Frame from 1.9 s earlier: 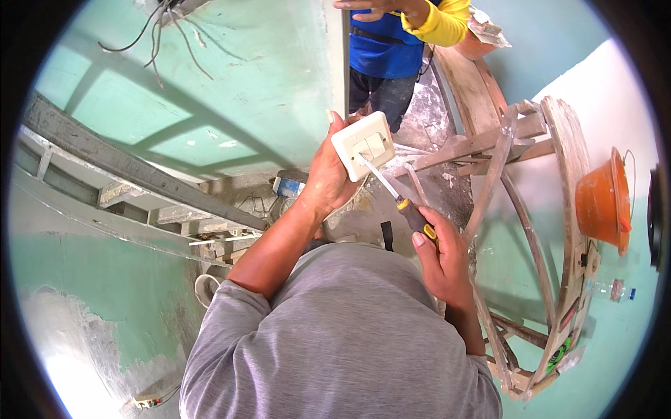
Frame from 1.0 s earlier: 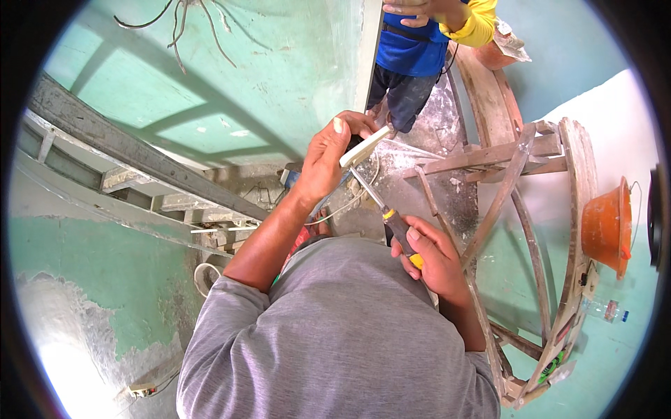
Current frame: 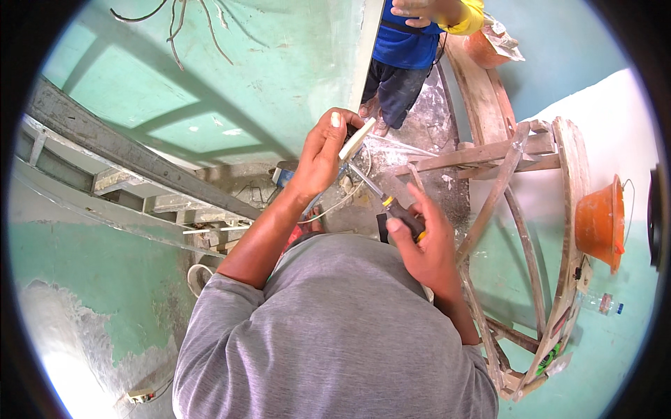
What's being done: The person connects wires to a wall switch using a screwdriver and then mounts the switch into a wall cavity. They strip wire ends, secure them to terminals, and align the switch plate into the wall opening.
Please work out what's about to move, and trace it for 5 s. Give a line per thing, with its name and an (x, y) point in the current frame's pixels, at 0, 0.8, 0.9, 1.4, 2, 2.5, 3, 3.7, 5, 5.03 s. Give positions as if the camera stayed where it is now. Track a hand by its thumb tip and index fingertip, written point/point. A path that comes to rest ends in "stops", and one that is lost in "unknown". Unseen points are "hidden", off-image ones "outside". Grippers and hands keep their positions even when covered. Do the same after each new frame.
cream wall switch: (355, 139) (357, 152) (357, 150) (363, 152) (375, 157) (367, 158) (364, 161) (358, 159) (354, 172) (356, 172)
black and yellow screwdriver: (388, 202) (388, 210) (391, 206) (393, 210) (409, 210) (425, 205) (415, 201) (401, 197) (399, 201) (400, 202)
left hand: (338, 116)/(362, 129) (341, 127)/(362, 137) (342, 128)/(362, 137) (347, 126)/(369, 142) (361, 128)/(379, 145) (351, 124)/(377, 137) (346, 123)/(374, 142) (345, 134)/(365, 149) (338, 148)/(357, 164) (339, 147)/(359, 163)
right hand: (401, 221)/(406, 199) (396, 235)/(398, 208) (402, 224)/(407, 199) (400, 234)/(401, 207) (417, 231)/(422, 205) (431, 229)/(438, 206) (423, 225)/(429, 201) (405, 209)/(407, 199) (405, 221)/(410, 201) (405, 222)/(410, 202)

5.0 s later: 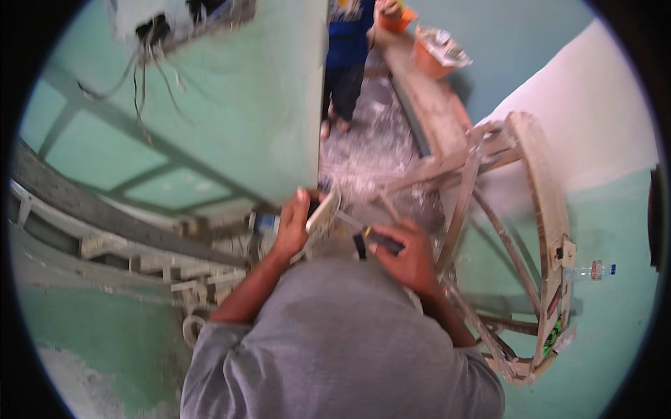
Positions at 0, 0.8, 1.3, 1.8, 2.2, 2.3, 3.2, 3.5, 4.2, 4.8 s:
cream wall switch: (322, 212) (319, 213) (321, 215) (322, 219) (322, 221) (322, 221) (326, 233) (322, 232) (312, 241) (309, 250)
black and yellow screwdriver: (367, 231) (364, 233) (366, 239) (368, 238) (372, 241) (371, 243) (382, 247) (384, 244) (372, 252) (368, 259)
left hand: (302, 192)/(323, 202) (302, 191)/(322, 202) (305, 193)/(325, 205) (304, 196)/(324, 208) (304, 199)/(325, 209) (304, 199)/(325, 208) (298, 222)/(310, 199) (293, 214)/(315, 200) (280, 224)/(303, 211) (278, 234)/(300, 223)
right hand: (375, 248)/(376, 229) (377, 244)/(376, 232) (377, 253)/(376, 241) (378, 251)/(379, 236) (381, 254)/(382, 234) (381, 257)/(380, 239) (393, 265)/(390, 246) (392, 256)/(393, 238) (383, 271)/(382, 247) (377, 272)/(375, 248)

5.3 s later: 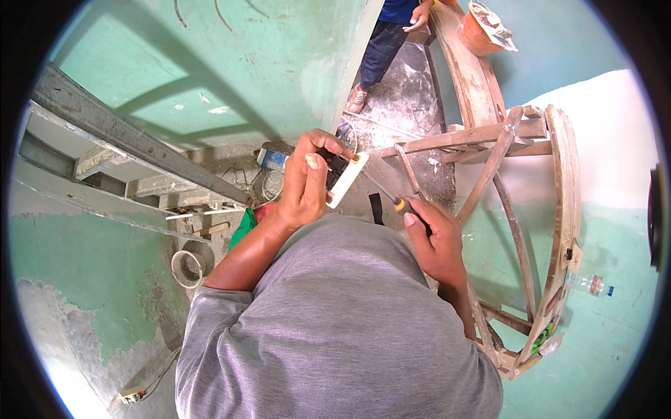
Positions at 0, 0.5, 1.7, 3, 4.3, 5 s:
cream wall switch: (345, 179) (353, 158) (382, 156) (353, 124) (347, 127) (354, 127)
black and yellow screwdriver: (401, 204) (445, 191) (419, 152) (394, 179) (392, 186) (396, 185)
left hand: (315, 153)/(337, 148) (320, 126)/(350, 142) (376, 168)/(375, 137) (333, 125)/(345, 105) (337, 144)/(340, 106) (346, 143)/(349, 106)
right hand: (406, 224)/(407, 200) (402, 205)/(419, 183) (378, 177)/(395, 157) (403, 202)/(404, 170) (402, 206)/(398, 192) (403, 197)/(405, 177)

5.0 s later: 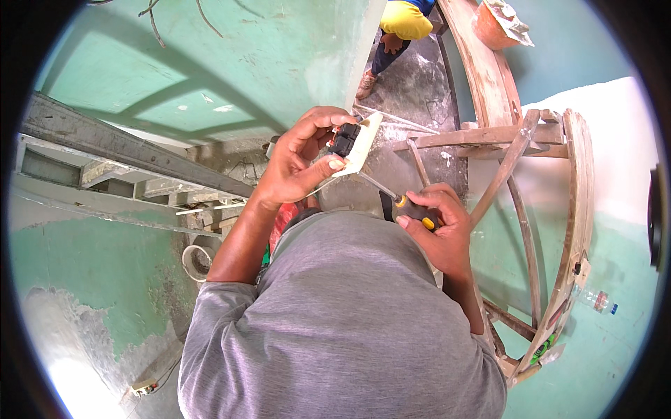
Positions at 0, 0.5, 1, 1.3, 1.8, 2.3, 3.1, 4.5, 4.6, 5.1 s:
cream wall switch: (355, 144) (354, 140) (345, 132) (358, 151) (370, 190) (393, 185) (434, 209) (450, 208) (447, 203) (432, 178)
black and yellow screwdriver: (402, 201) (402, 196) (431, 201) (440, 195) (391, 196) (422, 201) (462, 214) (446, 189) (442, 182) (426, 156)
left hand: (346, 163)/(350, 119) (345, 159)/(350, 117) (328, 137)/(340, 114) (336, 138)/(362, 142) (356, 169)/(379, 173) (383, 211)/(380, 158) (425, 236)/(426, 186) (428, 213)/(432, 201) (426, 210)/(430, 199) (401, 186)/(405, 169)
right hand: (408, 215)/(411, 193) (409, 209)/(409, 185) (432, 214)/(432, 197) (413, 207)/(424, 174) (386, 215)/(387, 149) (385, 233)/(412, 160) (430, 248)/(447, 170) (482, 193)/(432, 173) (478, 188)/(429, 172) (462, 156)/(411, 150)

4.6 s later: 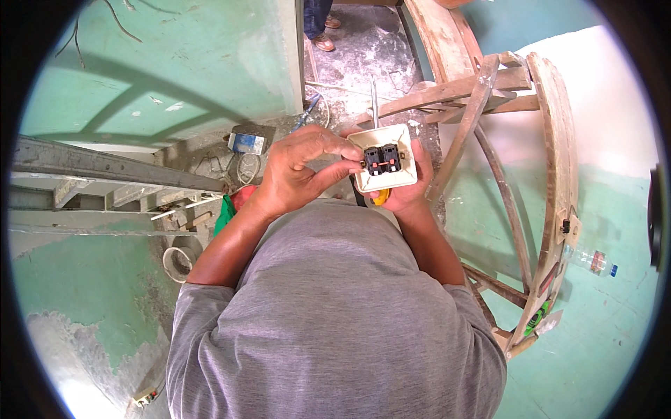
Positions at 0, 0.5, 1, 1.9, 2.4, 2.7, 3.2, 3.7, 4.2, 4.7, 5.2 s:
cream wall switch: (383, 158) (358, 132) (291, 95) (279, 64) (313, 51) (333, 45) (325, 29) (307, 33) (299, 45) (294, 51) (294, 51)
black and yellow screwdriver: (376, 136) (351, 110) (297, 136) (289, 102) (348, 46) (378, 55) (358, 38) (346, 26) (332, 39) (328, 45) (326, 45)
left hand: (355, 169)/(355, 154) (321, 146)/(321, 126) (265, 120)/(266, 70) (264, 79)/(257, 45) (294, 48)/(287, 39) (313, 45)/(304, 36) (307, 36)/(296, 25) outside unknown
right hand: (422, 137)/(360, 128) (395, 104)/(333, 106) (333, 65)/(280, 76) (311, 32)/(264, 59) (355, 38)/(334, 41) (323, 79)/(357, 28) (305, 64)/(335, 8) (297, 52)/(321, 13) (285, 66)/(314, 22) (279, 69)/(313, 27) (280, 71)/(308, 29)

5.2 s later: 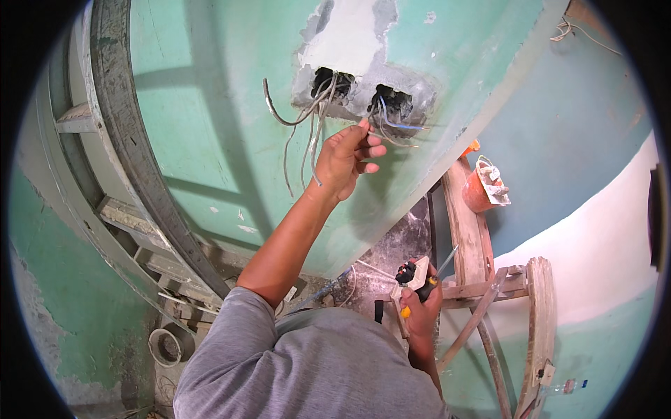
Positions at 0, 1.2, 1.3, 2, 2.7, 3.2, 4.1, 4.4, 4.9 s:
cream wall switch: (412, 275) (429, 244) (429, 242) (410, 224) (426, 218) (441, 221) (438, 232) (432, 231) (418, 230)
black and yellow screwdriver: (432, 280) (453, 250) (453, 248) (436, 227) (451, 218) (464, 221) (460, 229) (454, 229) (443, 230)
gray electrical wire: (369, 131) (364, 130) (364, 130) (366, 132) (363, 129) (357, 131) (350, 137) (350, 138) (360, 139)
left hand: (364, 121)/(371, 129) (365, 127)/(371, 132) (365, 126)/(371, 132) (371, 129)/(367, 125) (367, 129)/(366, 128) (360, 132)/(358, 129) (357, 136)/(350, 132) (358, 136)/(351, 133) (366, 139)/(360, 137)
right hand: (405, 289)/(421, 260) (431, 272)/(441, 221) (431, 270)/(440, 219) (414, 248)/(420, 202) (434, 239)/(435, 196) (450, 241)/(445, 203) (445, 253)/(442, 209) (437, 254)/(435, 208) (420, 251)/(427, 207)

